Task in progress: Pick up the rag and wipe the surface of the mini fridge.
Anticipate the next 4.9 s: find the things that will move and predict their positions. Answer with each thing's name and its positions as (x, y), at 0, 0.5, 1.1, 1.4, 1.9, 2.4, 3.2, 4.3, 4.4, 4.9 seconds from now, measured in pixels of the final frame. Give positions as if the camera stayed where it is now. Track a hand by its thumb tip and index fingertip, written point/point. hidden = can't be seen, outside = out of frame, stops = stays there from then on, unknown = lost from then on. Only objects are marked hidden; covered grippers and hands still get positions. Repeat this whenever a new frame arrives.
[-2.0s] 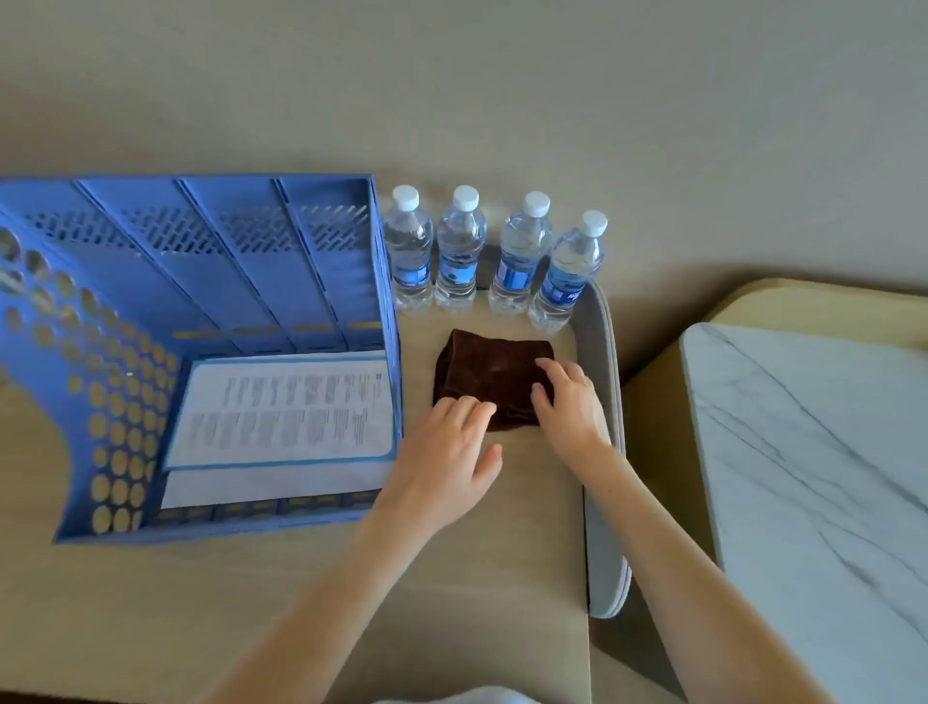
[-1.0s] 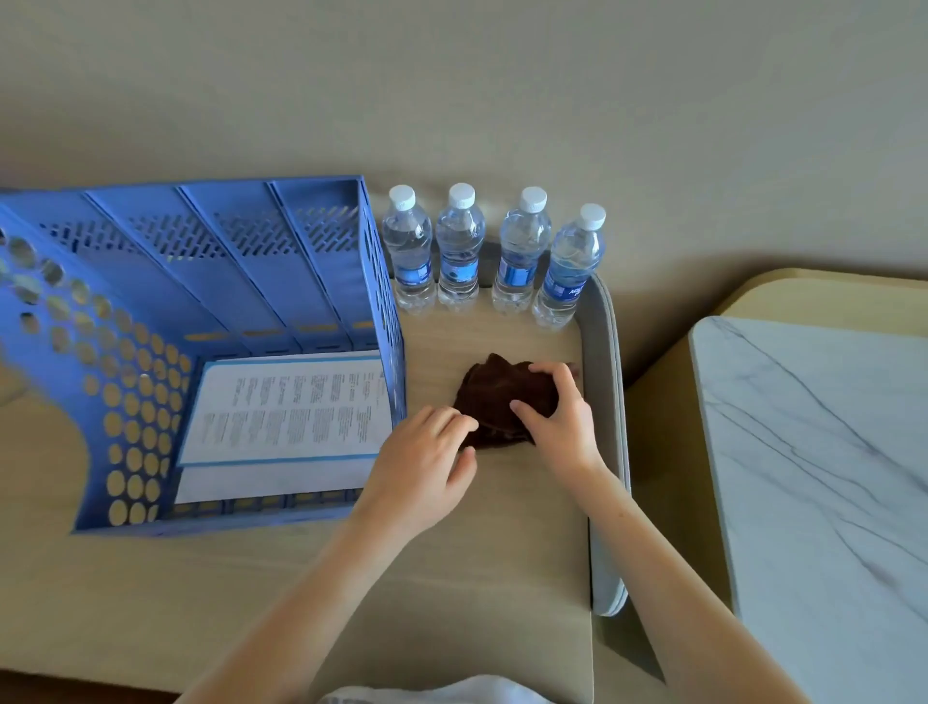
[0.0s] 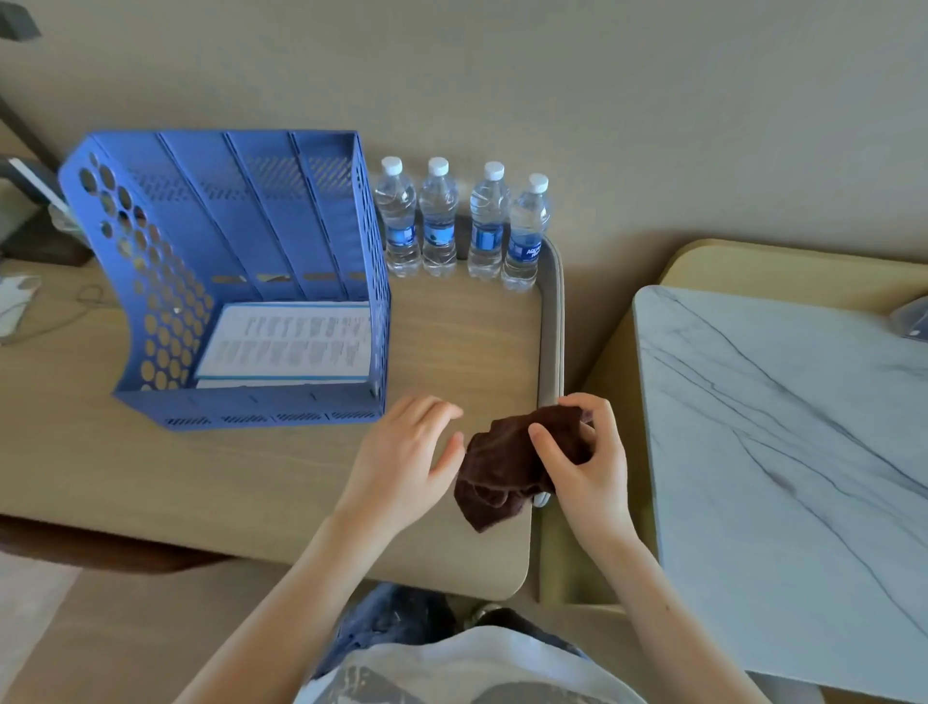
dark brown rag: (512, 459) (508, 576) outside outside hidden hidden hidden outside outside outside
left hand: (455, 434)/(456, 420) (459, 523)/(459, 500) outside outside unknown
right hand: (534, 428)/(560, 402) (552, 519)/(588, 497) outside outside unknown

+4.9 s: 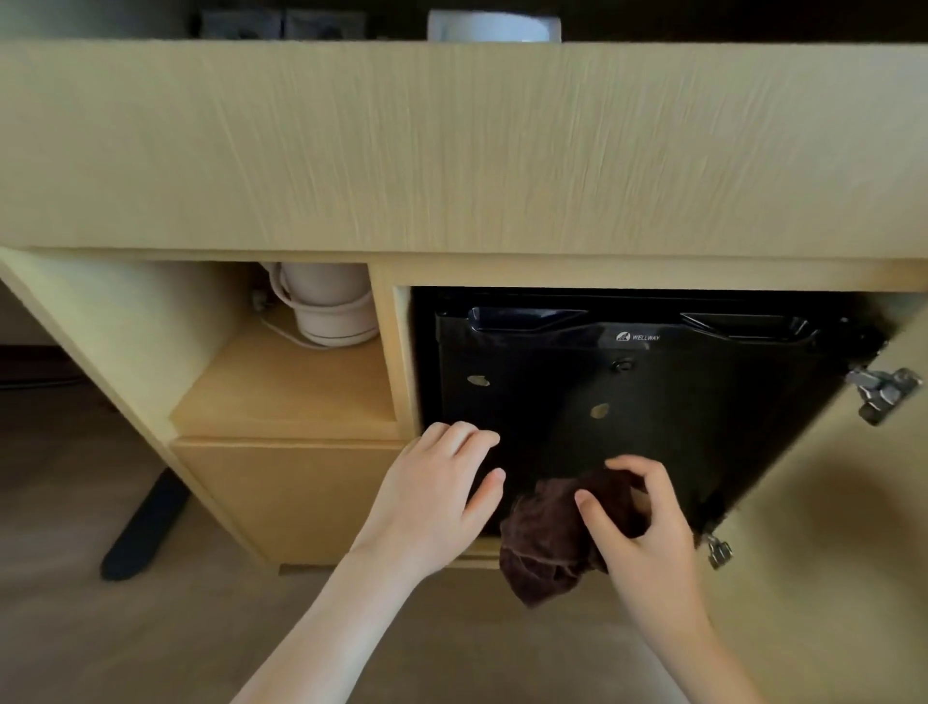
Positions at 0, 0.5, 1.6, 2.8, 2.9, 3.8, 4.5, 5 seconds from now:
dark brown rag: (561, 527) (580, 461) (548, 388) (491, 408) (475, 408) (534, 433) (558, 447) (568, 434)
left hand: (499, 464)/(501, 427) (482, 373)/(473, 293) (463, 358)/(460, 297) (438, 359)/(451, 309) (439, 358)/(450, 309) (520, 370)/(517, 306) (528, 358)/(528, 313) (535, 357)/(530, 315)
right hand: (577, 498)/(602, 469) (599, 417)/(619, 370) (535, 356)/(578, 347) (480, 382)/(505, 369) (466, 385)/(489, 370) (593, 374)/(616, 387) (630, 394)/(645, 409) (640, 375)/(656, 389)

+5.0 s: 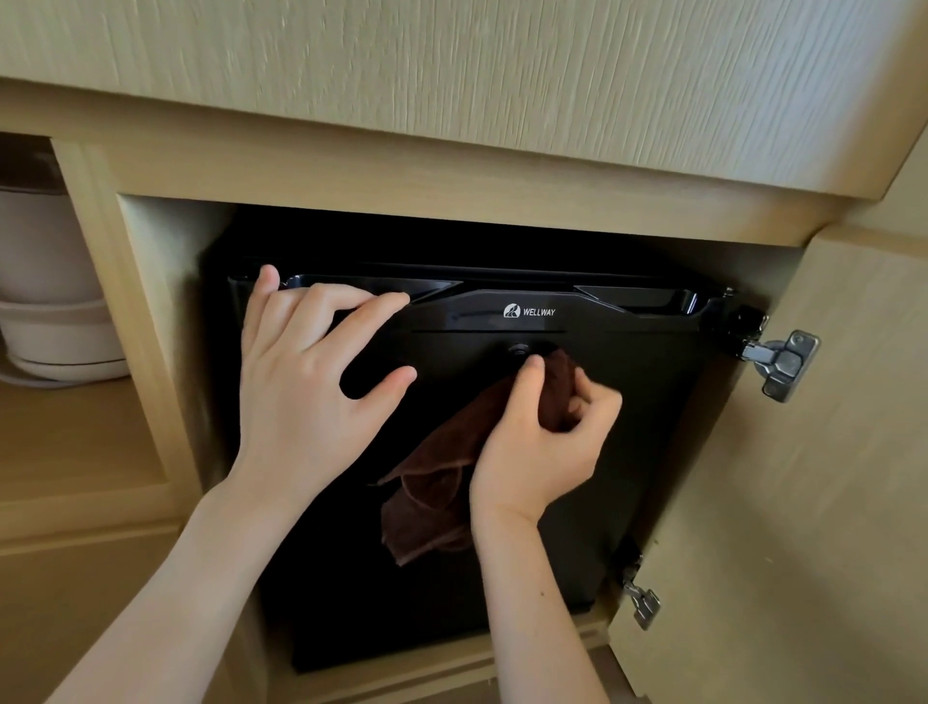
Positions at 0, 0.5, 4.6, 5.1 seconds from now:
dark brown rag: (457, 462) (482, 442) hidden hidden
left hand: (401, 356)/(389, 292) (446, 335)/(429, 281) (366, 363)/(335, 286) (390, 398)/(370, 325)
right hand: (539, 365)/(561, 380) (573, 326)/(594, 344) unknown

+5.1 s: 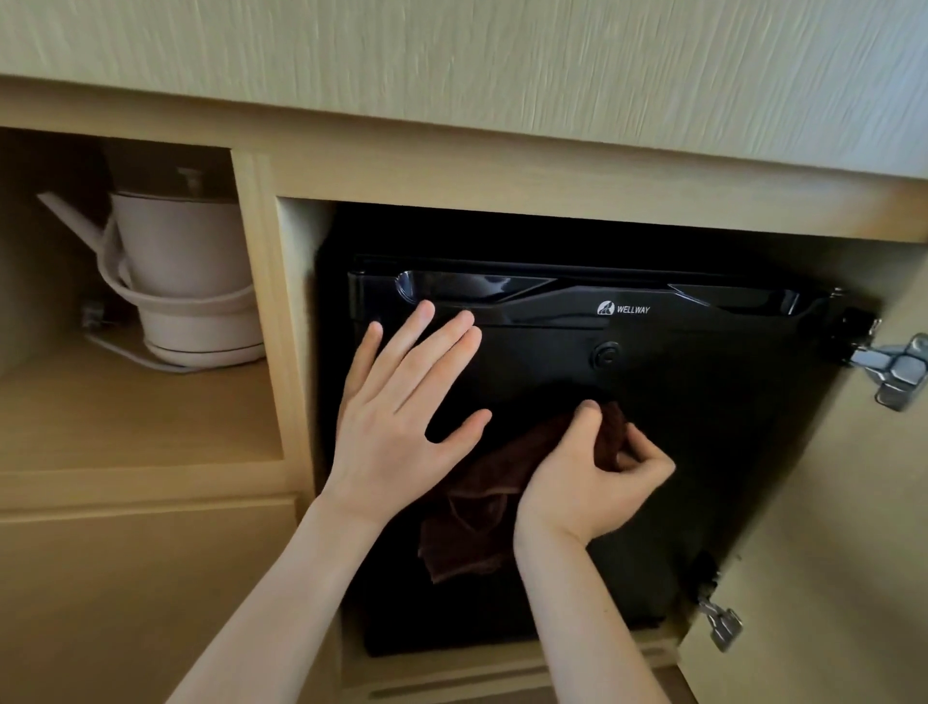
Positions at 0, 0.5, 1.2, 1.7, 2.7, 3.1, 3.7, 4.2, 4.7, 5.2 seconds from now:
dark brown rag: hidden (487, 509) (496, 523) (491, 534) (597, 481) (624, 491) (636, 506) (647, 484) (636, 493) (627, 529)
left hand: (478, 392)/(466, 320) (482, 389)/(450, 321) (477, 385)/(450, 323) (479, 385)/(454, 323) (478, 385)/(456, 323) (477, 387)/(451, 324) (501, 384)/(508, 324) (534, 394)/(548, 335) (560, 403)/(571, 346) (560, 403)/(570, 351)

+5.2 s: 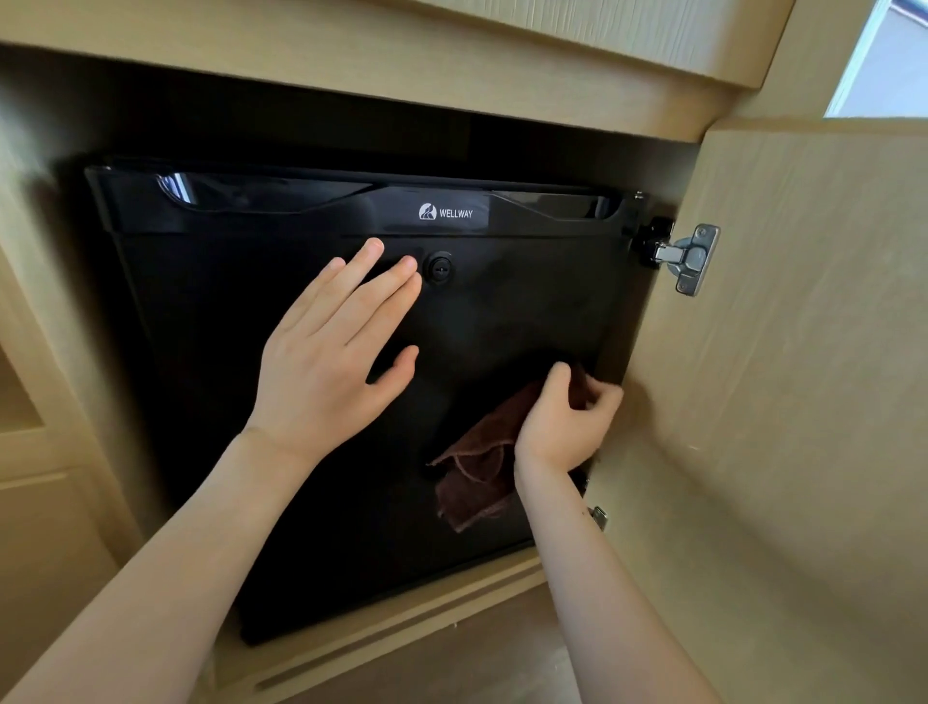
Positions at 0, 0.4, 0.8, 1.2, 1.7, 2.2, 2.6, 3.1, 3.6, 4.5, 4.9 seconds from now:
dark brown rag: (494, 449) (497, 484) (492, 486) (479, 452) (469, 454) (467, 445) (459, 485) (438, 481) (407, 501) (411, 464) (395, 458)
left hand: (403, 325)/(402, 266) (402, 324)/(401, 265) (402, 324)/(402, 265) (402, 324)/(402, 265) (401, 322)/(402, 265) (400, 320)/(401, 264) (401, 322)/(401, 266) (399, 323)/(402, 264) (303, 364)/(294, 303) stops
right hand: (567, 364)/(577, 377) (564, 411)/(574, 423) (568, 412)/(574, 417) (549, 363)/(561, 368) (558, 377)/(563, 387) (547, 358)/(557, 367) (540, 412)/(550, 420) (518, 399)/(537, 411) (489, 413)/(512, 425) (478, 370)/(506, 372) (416, 360)/(450, 346)

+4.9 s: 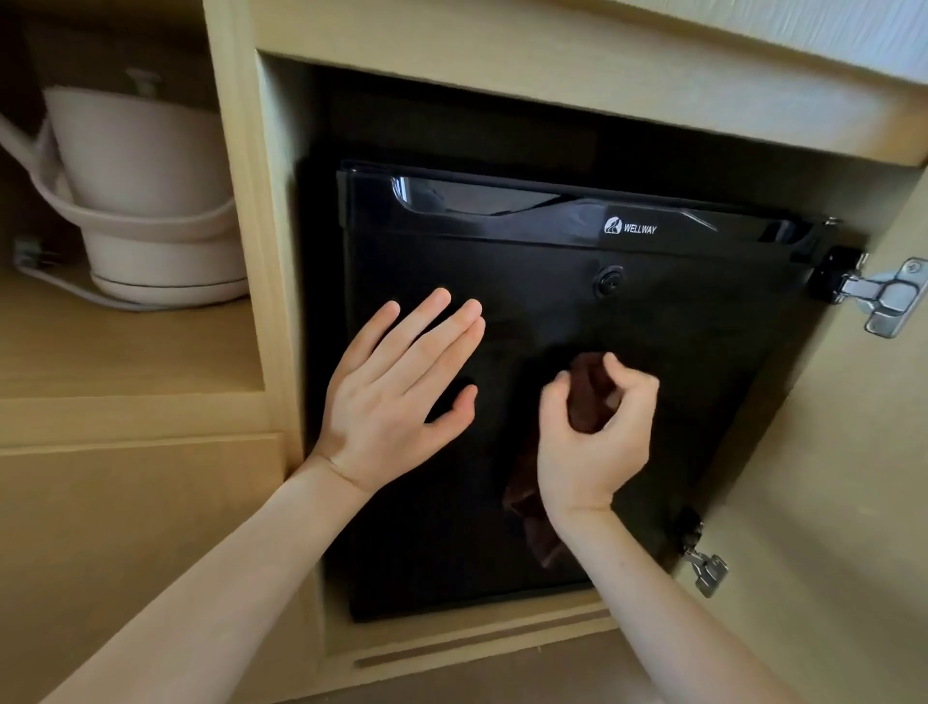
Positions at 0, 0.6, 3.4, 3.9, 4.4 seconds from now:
dark brown rag: (534, 467) (487, 439) hidden hidden (462, 520)
left hand: (462, 363)/(469, 308) (439, 371)/(435, 286) (447, 363)/(438, 301) (450, 362)/(441, 303) (521, 415)/(535, 350)
right hand: (565, 372)/(601, 363) (473, 417)/(495, 391) unknown

